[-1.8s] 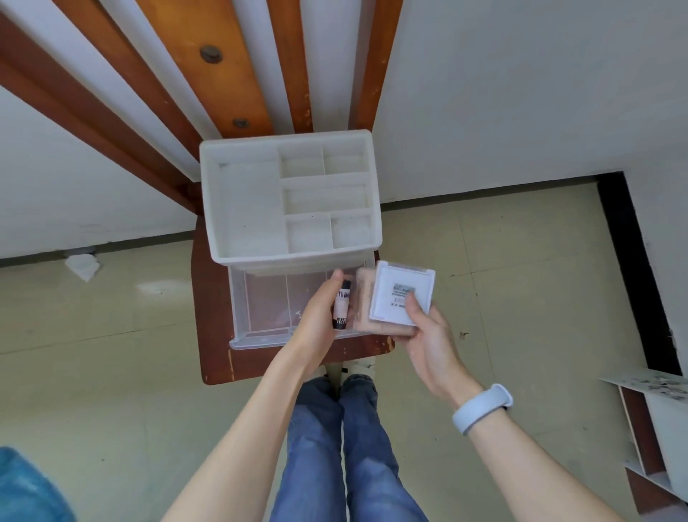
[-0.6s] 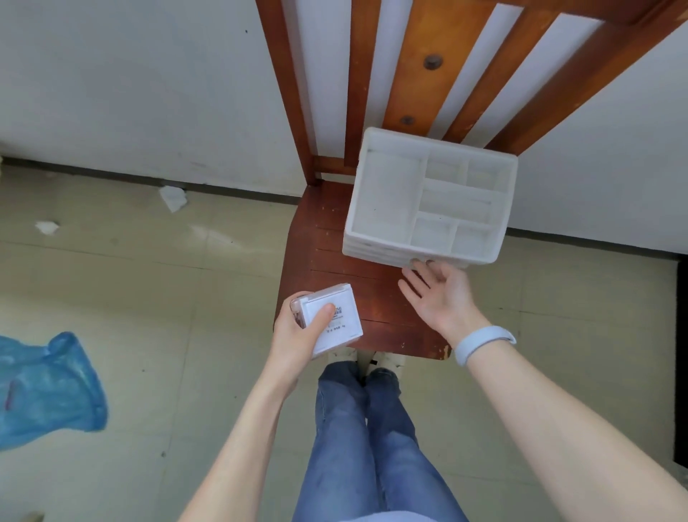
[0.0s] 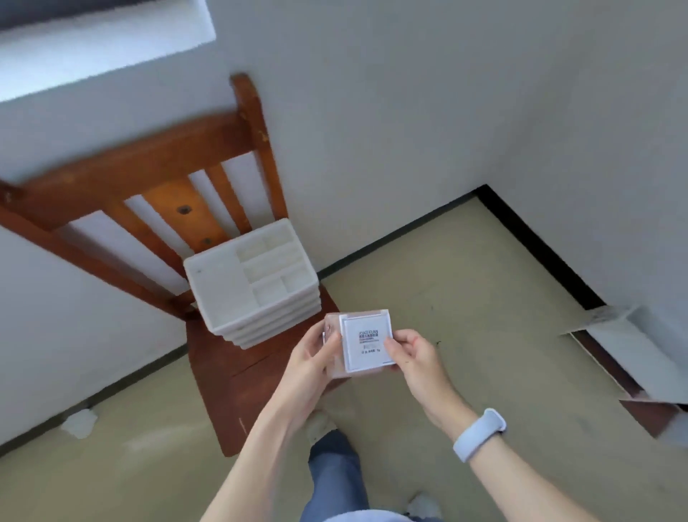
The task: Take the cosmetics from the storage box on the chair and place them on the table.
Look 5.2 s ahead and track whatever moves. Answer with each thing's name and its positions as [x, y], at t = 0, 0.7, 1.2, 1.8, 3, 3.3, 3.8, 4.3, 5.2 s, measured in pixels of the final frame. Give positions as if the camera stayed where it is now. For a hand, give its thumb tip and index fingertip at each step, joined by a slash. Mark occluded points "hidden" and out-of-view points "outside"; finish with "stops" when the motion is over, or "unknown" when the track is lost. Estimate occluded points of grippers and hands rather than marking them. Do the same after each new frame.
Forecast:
square compact with white label: [367, 341] outside hidden hidden hidden hidden hidden hidden hidden
beige-pink square palette: [333, 344] outside outside hidden hidden hidden hidden hidden hidden
left hand: [343, 333]/[350, 321] outside unknown
right hand: [384, 341]/[381, 340] outside unknown

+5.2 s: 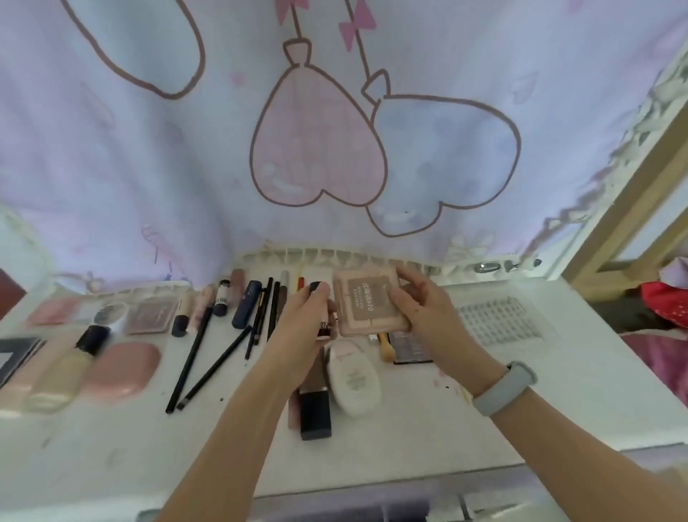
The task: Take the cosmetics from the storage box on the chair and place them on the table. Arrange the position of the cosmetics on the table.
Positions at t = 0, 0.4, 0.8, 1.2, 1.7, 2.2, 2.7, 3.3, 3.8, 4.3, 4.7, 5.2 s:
beige-pink square palette: [369, 301] [504, 358] [507, 369] [500, 358] [500, 358] [500, 358] hidden hidden hidden hidden hidden hidden
small white stick with black cap: [320, 312] [249, 380] [273, 370] [274, 375] stops
small pink blush compact: [54, 311] [54, 311] [54, 311] [54, 311] [54, 311] [54, 311] [54, 311] [46, 312] [21, 290] [3, 310] outside outside
left hand: [326, 286]/[339, 290] [252, 374]/[242, 363] [277, 365]/[267, 356] [276, 372]/[272, 357] [275, 379]/[269, 352] [40, 398]/[50, 377] outside outside outside outside outside outside
right hand: [386, 285]/[384, 266] [551, 359]/[538, 344] [550, 371]/[549, 357] [498, 393]/[496, 379] [450, 382]/[448, 362] [193, 356]/[181, 341] [70, 301]/[63, 294] [45, 315]/[52, 304] [15, 305]/[1, 272] [1, 329]/outside outside outside

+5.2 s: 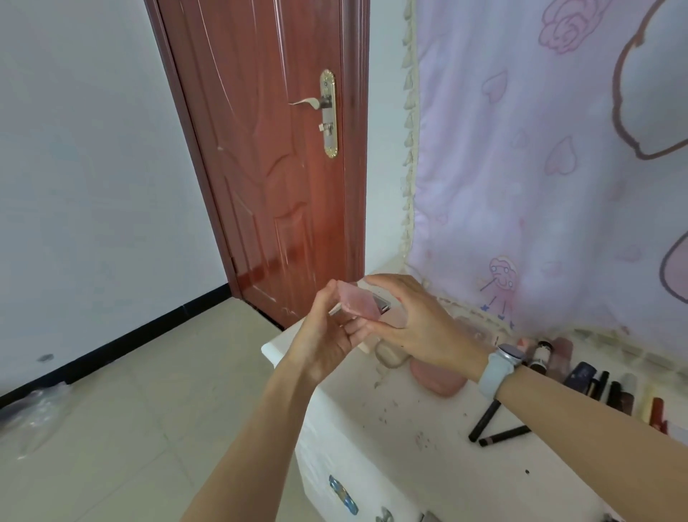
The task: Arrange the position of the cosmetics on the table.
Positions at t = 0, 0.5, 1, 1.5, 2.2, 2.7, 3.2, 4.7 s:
small pink blush compact: [358, 300] [370, 304] [440, 285] [445, 297] [407, 268] [397, 277] stops
small clear case of white powder: [417, 301] [417, 301] [417, 301] [417, 301] [417, 301] [417, 301] [417, 301] [384, 289]
left hand: [342, 279]/[364, 289] [340, 271]/[380, 296] [424, 254]/[439, 264] [437, 274]/[457, 299] [391, 264]/[393, 259] [380, 275]/[388, 267] [380, 271]/[380, 267] [383, 284]/[387, 265]
right hand: [365, 319]/[362, 274] [388, 323]/[385, 306] [447, 287]/[435, 283] [488, 284]/[484, 289] [438, 275]/[445, 261] [422, 273]/[429, 272] [424, 265]/[434, 263] [381, 298]/[372, 288]

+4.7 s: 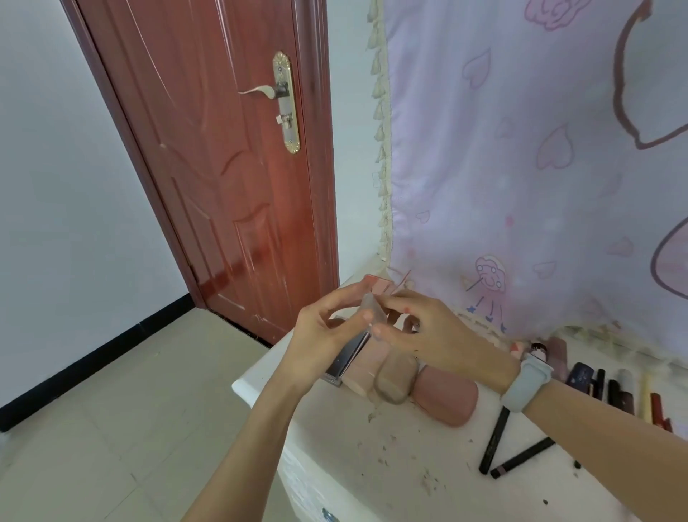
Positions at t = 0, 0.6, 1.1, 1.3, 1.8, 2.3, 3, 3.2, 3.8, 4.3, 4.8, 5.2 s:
small clear case of white powder: [372, 310] [363, 314] [365, 324] [357, 306] [356, 302] stops
black rectangular powder compact: [344, 360] [344, 360] [344, 360] [344, 360] [344, 360] [344, 360] [327, 352] [323, 326] [314, 318] [323, 341] [323, 338] [299, 337]
left hand: [372, 308]/[374, 284] [354, 294]/[372, 304] [367, 307]/[378, 314] [350, 291]/[360, 302] [351, 275]/[346, 292] [339, 276]/[348, 290] [335, 387]/[308, 329] [322, 364]/[294, 320] [311, 298]/[293, 271] [319, 309]/[317, 285] [314, 307]/[309, 284] [282, 300]/[309, 308]
right hand: [369, 321]/[358, 309] [376, 318]/[368, 311] [393, 301]/[384, 298] [393, 301]/[387, 285] [380, 297]/[377, 294] [391, 289]/[385, 278] [328, 328]/[327, 300] [327, 296]/[321, 282] [335, 321]/[324, 319] [327, 331]/[325, 344] [330, 328]/[338, 343] [352, 310]/[368, 314]

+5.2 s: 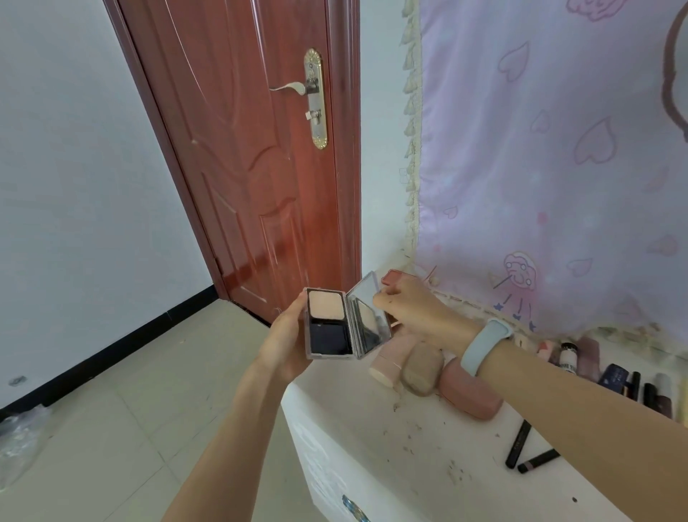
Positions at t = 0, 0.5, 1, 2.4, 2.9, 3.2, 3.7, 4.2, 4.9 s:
black rectangular powder compact: [330, 324] [344, 322] [351, 323] stops
peach cosmetic tube: [392, 358] [392, 358] [392, 358] [426, 328] [405, 355] [344, 352] [297, 359] [306, 352] [326, 353]
peach oval tube cap: hidden hidden hidden hidden hidden [402, 334] [372, 378] [343, 377] [342, 378]
left hand: [311, 291]/[337, 299] [328, 288]/[332, 301] [338, 283]/[337, 289] [320, 355]/[312, 331] [392, 360]/[387, 346] [328, 334]/[339, 346] [280, 339]/[280, 360] [289, 330]/[290, 329] [316, 354]/[312, 332]
right hand: [379, 302]/[395, 306] [370, 308]/[371, 311] [381, 316]/[380, 316] [433, 341]/[421, 314] [436, 324]/[422, 347] [398, 338]/[387, 325] [373, 370]/[369, 370] [350, 376]/[342, 363] [345, 381]/[347, 373]

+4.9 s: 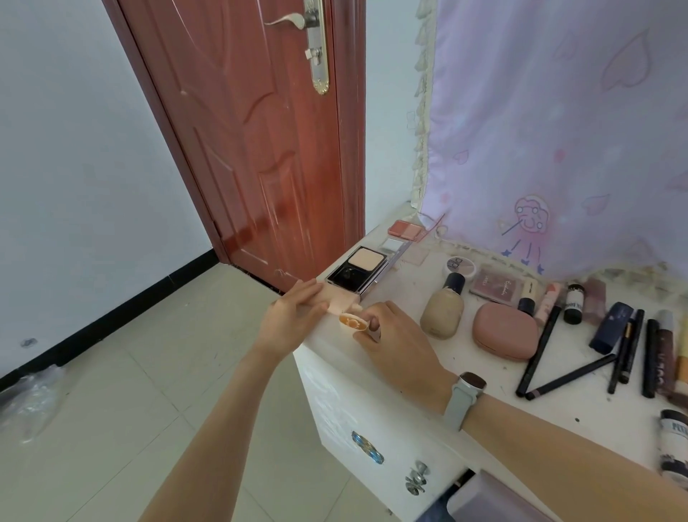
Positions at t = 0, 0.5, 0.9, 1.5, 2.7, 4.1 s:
peach oval tube cap: [354, 321] [334, 317] stops
beige foundation bottle with black cap: [444, 309] [444, 309] [444, 309] [456, 311] [655, 198] [653, 247]
left hand: [326, 301]/[320, 281] [306, 315]/[305, 294] [336, 314]/[340, 298] [457, 324]/[431, 287] [535, 240]/[550, 215] [542, 268]/[544, 257]
right hand: [357, 323]/[358, 317] [332, 319]/[348, 308] [442, 271]/[448, 275] [452, 273]/[468, 282] [607, 162]/[598, 156] [612, 199]/[585, 220]

